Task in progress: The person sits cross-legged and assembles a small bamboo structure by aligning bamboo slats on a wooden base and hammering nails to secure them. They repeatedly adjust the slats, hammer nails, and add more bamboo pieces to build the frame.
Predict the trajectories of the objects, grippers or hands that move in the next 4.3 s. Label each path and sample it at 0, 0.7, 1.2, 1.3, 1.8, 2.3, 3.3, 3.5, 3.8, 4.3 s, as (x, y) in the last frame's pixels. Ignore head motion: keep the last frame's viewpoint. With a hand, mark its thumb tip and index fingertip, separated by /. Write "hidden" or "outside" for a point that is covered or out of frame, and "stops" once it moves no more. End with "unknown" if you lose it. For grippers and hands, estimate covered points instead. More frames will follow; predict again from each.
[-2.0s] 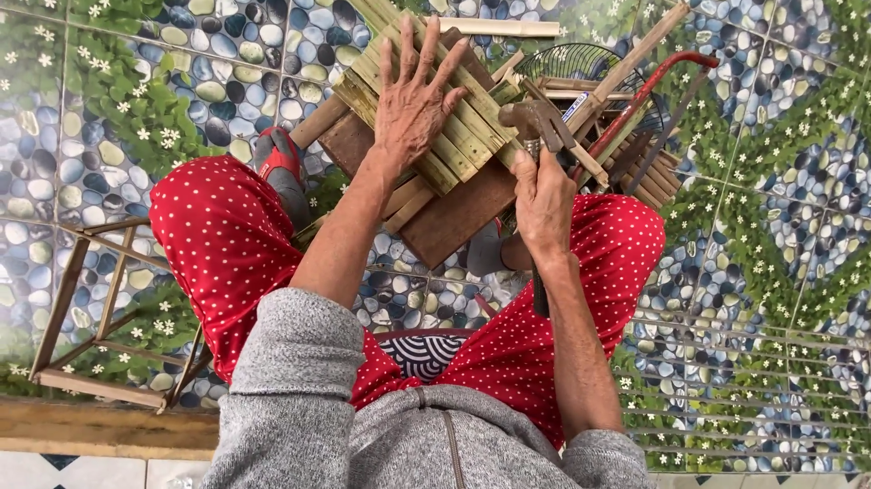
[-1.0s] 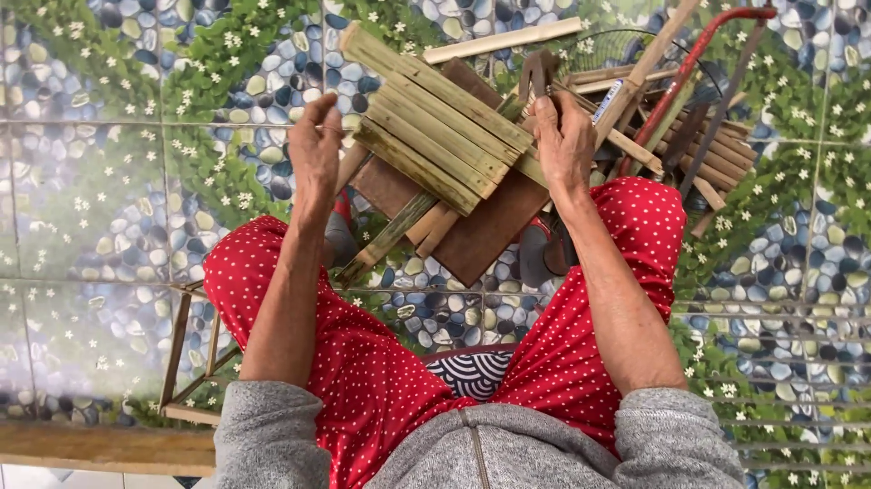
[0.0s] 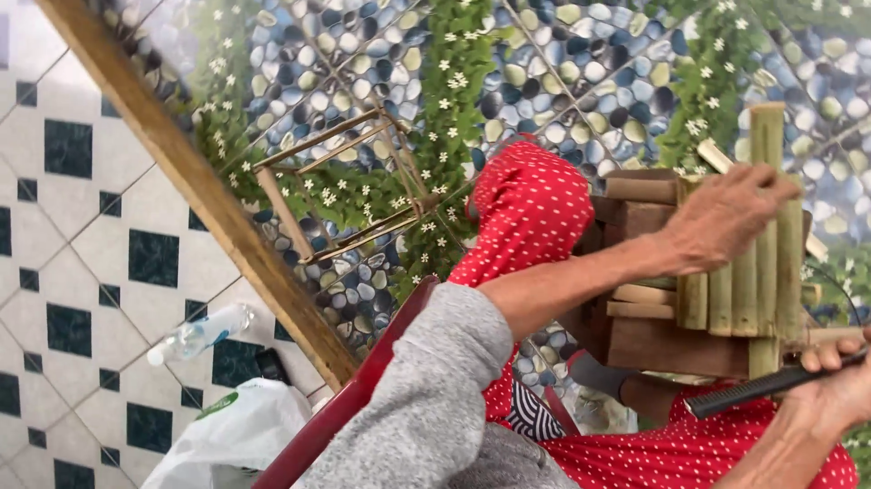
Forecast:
claw hammer with black grip: (814, 371) (802, 335) (806, 327) (808, 319) (766, 293) (746, 291) (738, 302) stops
nailed bamboo slat panel: (742, 265) (743, 235) (752, 238) (752, 238) (752, 238) (770, 250) (712, 241) (707, 240) (708, 244) (764, 254)
short green bamboo slat: hidden hidden hidden hidden hidden hidden (710, 306) (691, 305) (782, 322) outside
left hand: (762, 200)/(798, 188) (751, 132)/(750, 129) (718, 102)/(712, 101) (707, 106)/(703, 100) (739, 181)/(766, 170) (713, 225)/(770, 216) (677, 233)/(751, 195) (676, 232)/(748, 192) (671, 234)/(754, 194) (749, 218)/(801, 197)
right hand: outside (853, 298)/(836, 292) (861, 291)/(839, 280) (855, 288)/(832, 278) (767, 269)/(789, 266) (730, 271)/(769, 269) (710, 332)/(705, 311) (681, 309)/(680, 298) (783, 318)/(800, 314) outside

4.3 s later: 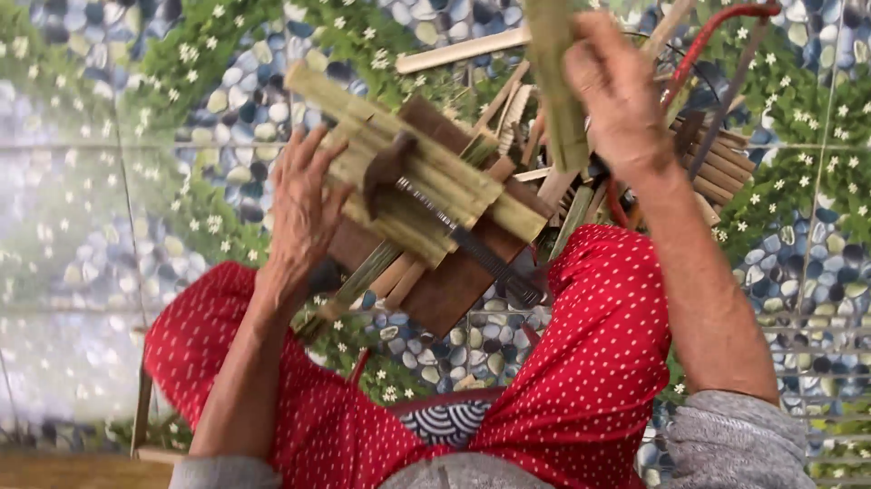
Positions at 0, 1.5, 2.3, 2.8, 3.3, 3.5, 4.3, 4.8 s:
claw hammer with black grip: (444, 220) (444, 220) (444, 220) (444, 220) (444, 220) (444, 220) (445, 224) (464, 203)
nailed bamboo slat panel: (408, 177) (388, 185) stops
short green bamboo slat: (555, 79) (358, 237) (355, 237) (373, 227) (360, 239) stops
left hand: (347, 185)/(344, 141) (306, 211)/(298, 195) (302, 215)/(295, 202) (310, 204)/(301, 191) (289, 224)/(280, 218) (271, 231)/(262, 218) (276, 211)/(268, 194) (274, 211)/(267, 194)
right hand: (566, 60)/(546, 44) (394, 289)/(384, 270) (398, 282)/(382, 269) (407, 260)/(405, 246) (493, 180)/(489, 167) (498, 159)/(493, 151) (434, 234)/(439, 213) (457, 207)/(458, 198)

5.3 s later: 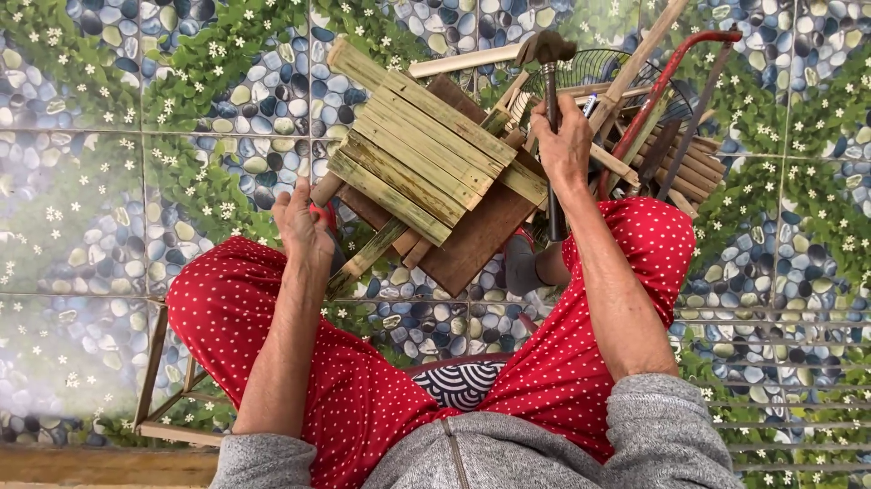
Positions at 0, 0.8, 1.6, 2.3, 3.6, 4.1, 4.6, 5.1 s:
claw hammer with black grip: (553, 129) (536, 142) (530, 146) (530, 146) (529, 137) (526, 133) (530, 133) (536, 133)
nailed bamboo slat panel: (429, 143) (429, 143) (429, 143) (429, 143) (416, 129) (415, 126) (421, 132) (433, 136)
brown wooden stool: (446, 201) (437, 199) (422, 184) (422, 184) (433, 185) stops
left hand: (303, 178)/(285, 191) (307, 172)/(334, 185) (287, 116)/(304, 124) (316, 134)/(315, 162) (304, 146)/(292, 145) (297, 144)/(294, 133) (306, 159)/(304, 153) (319, 170)/(319, 164)
right hand: (534, 117)/(538, 113) (520, 123)/(524, 122) (519, 125)/(519, 118) (517, 126)/(517, 120) (512, 121)/(511, 115) (509, 120)/(506, 115) (513, 121)/(509, 115) (515, 122)/(515, 115)

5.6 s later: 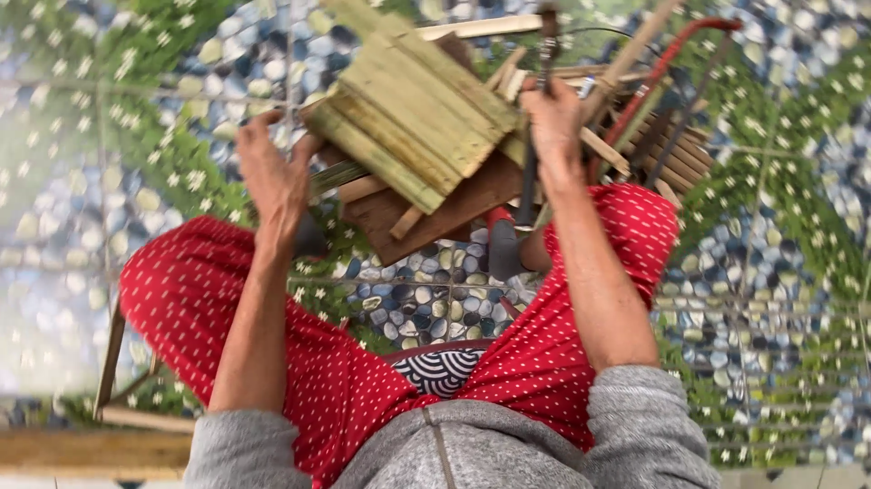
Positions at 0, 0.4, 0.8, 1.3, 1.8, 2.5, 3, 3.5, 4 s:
claw hammer with black grip: (540, 111) (550, 114) (547, 121) (466, 165) stops
left hand: (312, 138)/(284, 116) (416, 179)/(400, 146) (431, 96)/(420, 52) (380, 79)/(379, 38) (486, 278)/(500, 267) (468, 256)/(490, 250) (459, 252)/(488, 247) (453, 257)/(481, 253) (438, 258)/(481, 258)
right hand: (523, 94)/(522, 83) (542, 90)/(541, 81) (542, 96)/(535, 89) (460, 153)/(456, 144) (561, 99)/(559, 88) (558, 105)/(548, 100) (630, 157)/(625, 155) (564, 220)/(560, 214) (528, 180)/(527, 171)

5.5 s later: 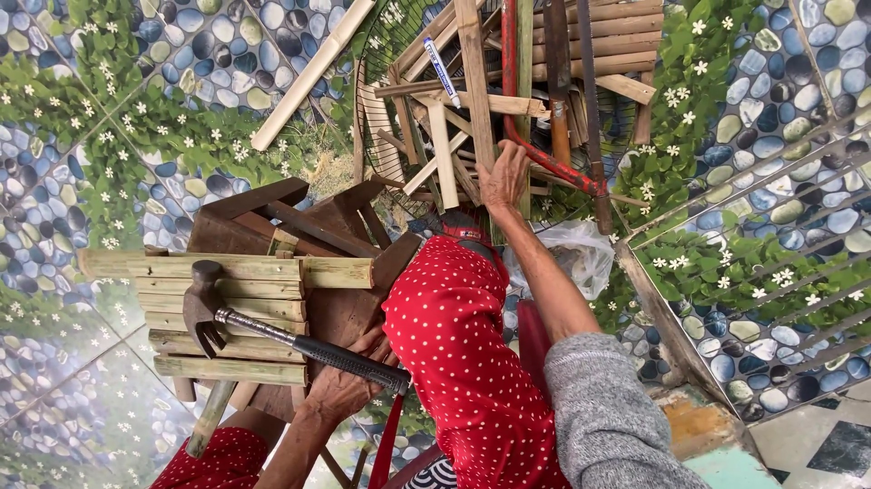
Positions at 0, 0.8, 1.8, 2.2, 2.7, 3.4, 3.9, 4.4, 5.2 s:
long green bamboo slat: (524, 88) (525, 77) (530, 153) (548, 219) (585, 216) (382, 392) (464, 397) (463, 396) (532, 387)
left hand: (376, 372)/(409, 345) (376, 366)/(401, 341) (385, 363)/(403, 342) (383, 351)/(402, 329) (388, 343)/(392, 332) (218, 435)/(221, 418) (221, 421)/(226, 413) (227, 411)/(239, 402) (299, 404)/(279, 409)
right hand: (479, 165)/(498, 148) (518, 183)/(526, 173) (533, 226)/(537, 216) (584, 317)/(595, 317) (617, 378)/(622, 373) outside/(559, 467) outside/(583, 457) outside/(587, 458) outside/(665, 476)

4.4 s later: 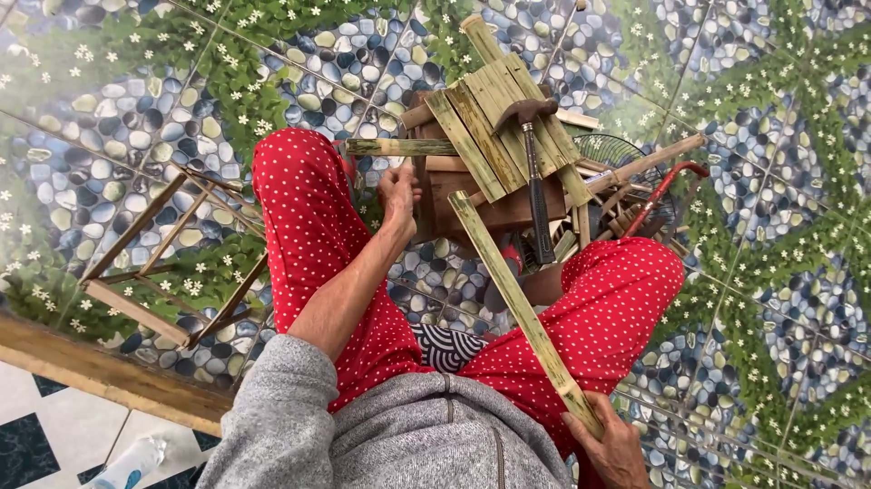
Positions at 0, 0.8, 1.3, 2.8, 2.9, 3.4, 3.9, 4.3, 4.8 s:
long green bamboo slat: (525, 315) (569, 345) (562, 338) (507, 271) (500, 263) (446, 163) (450, 159) (462, 150) (474, 150)
left hand: (406, 164)/(408, 170) (464, 212)/(459, 201) (461, 209)/(461, 201) (470, 193)/(462, 191) (467, 194)/(462, 193) (465, 207)/(460, 196) (466, 211)/(459, 199) stops
right hand: (570, 420)/(579, 401) (616, 452)/(627, 433) (605, 443)/(621, 425) (546, 373)/(560, 357) (539, 361)/(553, 347) (481, 262)/(492, 247) (499, 251)/(498, 251) (514, 242)/(516, 245) (519, 239)/(519, 240)

